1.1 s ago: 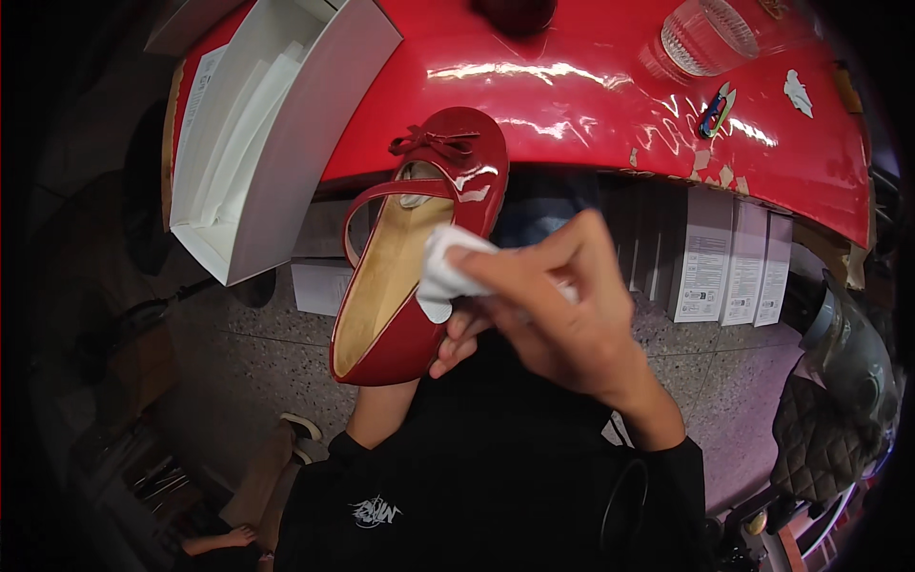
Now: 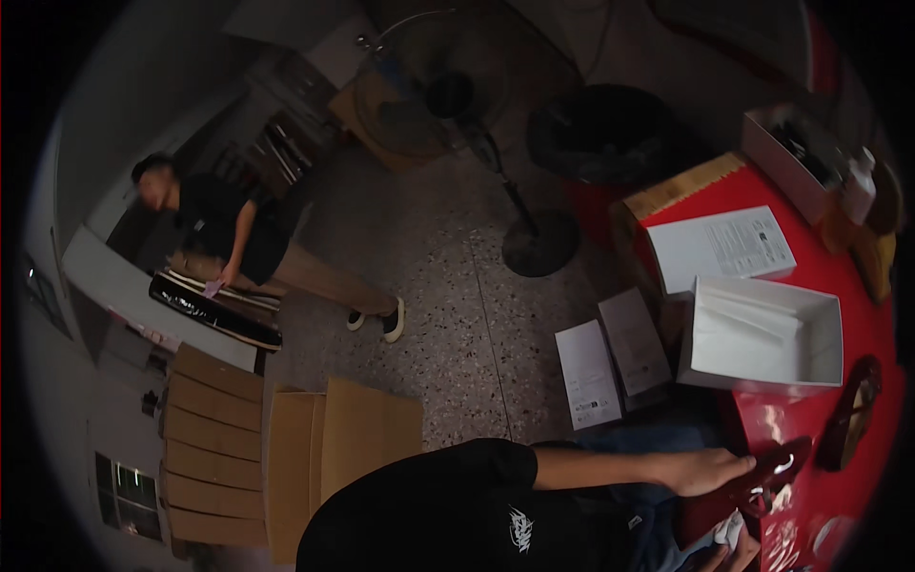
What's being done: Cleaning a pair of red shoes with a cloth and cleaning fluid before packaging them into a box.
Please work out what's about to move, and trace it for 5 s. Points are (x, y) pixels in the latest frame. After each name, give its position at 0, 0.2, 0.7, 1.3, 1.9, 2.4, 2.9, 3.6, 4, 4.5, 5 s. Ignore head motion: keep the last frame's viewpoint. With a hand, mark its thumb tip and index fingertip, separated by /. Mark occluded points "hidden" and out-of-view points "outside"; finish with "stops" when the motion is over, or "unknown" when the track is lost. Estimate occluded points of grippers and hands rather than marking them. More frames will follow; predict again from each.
red patent shoe with bow and strap: (751, 483) (749, 511) (734, 475) (734, 472) (736, 489) (725, 484) (736, 480) (785, 463) (801, 428) (792, 423) (785, 422)
white cleaning cloth: (729, 532) (726, 523) (718, 498) (703, 501) (686, 512) (749, 489) (687, 502) outside (759, 506) (745, 500) (767, 529)
left hand: (751, 460)/(734, 490) (757, 479)/(727, 491) (749, 447)/(721, 464) (753, 441)/(725, 458) (752, 463)/(719, 458) (751, 456)/(721, 451) (757, 453)/(724, 459) (802, 430)/(796, 457) (785, 430)/(796, 412) (780, 418)/(782, 407) (775, 411)/(787, 415)
right hand: (726, 544)/(751, 524) (751, 531)/(776, 518) (691, 520)/(733, 505) (690, 517)/(725, 496) (676, 531)/(700, 508) (734, 510)/(767, 489) (675, 521)/(702, 496) (710, 570)/(743, 567) (744, 515)/(776, 513) (734, 514)/(771, 510) (762, 528)/(775, 522)

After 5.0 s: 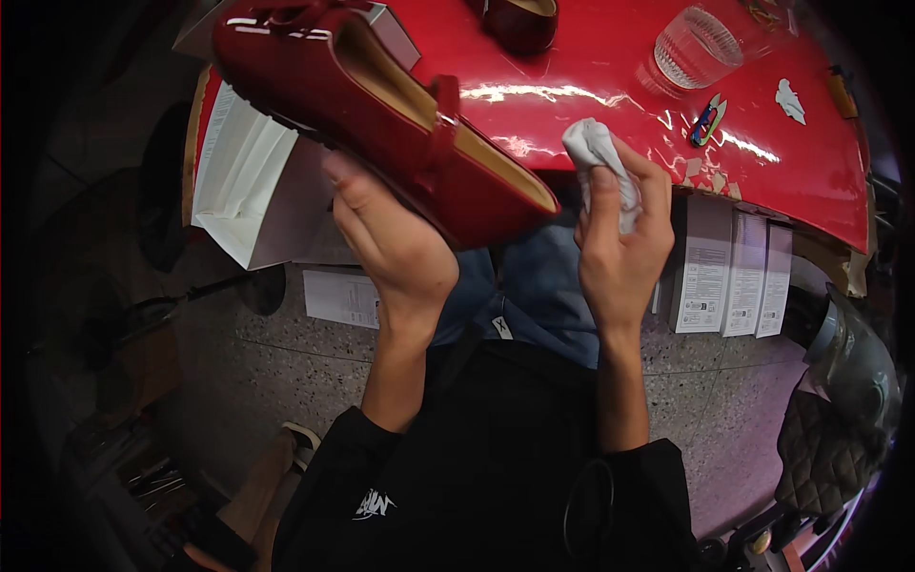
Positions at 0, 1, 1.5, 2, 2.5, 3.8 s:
red patent shoe with bow and strap: (386, 126) (485, 179) (479, 185) (474, 178) (447, 203) (412, 224)
white cleaning cloth: (600, 164) (533, 295) (566, 168) (528, 335) (501, 327) (500, 290)
left hand: (322, 163)/(400, 111) (434, 175)/(516, 173) (438, 192)/(512, 175) (400, 190)/(479, 169) (372, 175)/(432, 214) (403, 237)/(464, 205)
right hand: (592, 174)/(599, 150) (527, 305)/(484, 282) (604, 208)/(574, 175) (525, 350)/(515, 306) (521, 342)/(483, 310) (518, 305)/(502, 276)

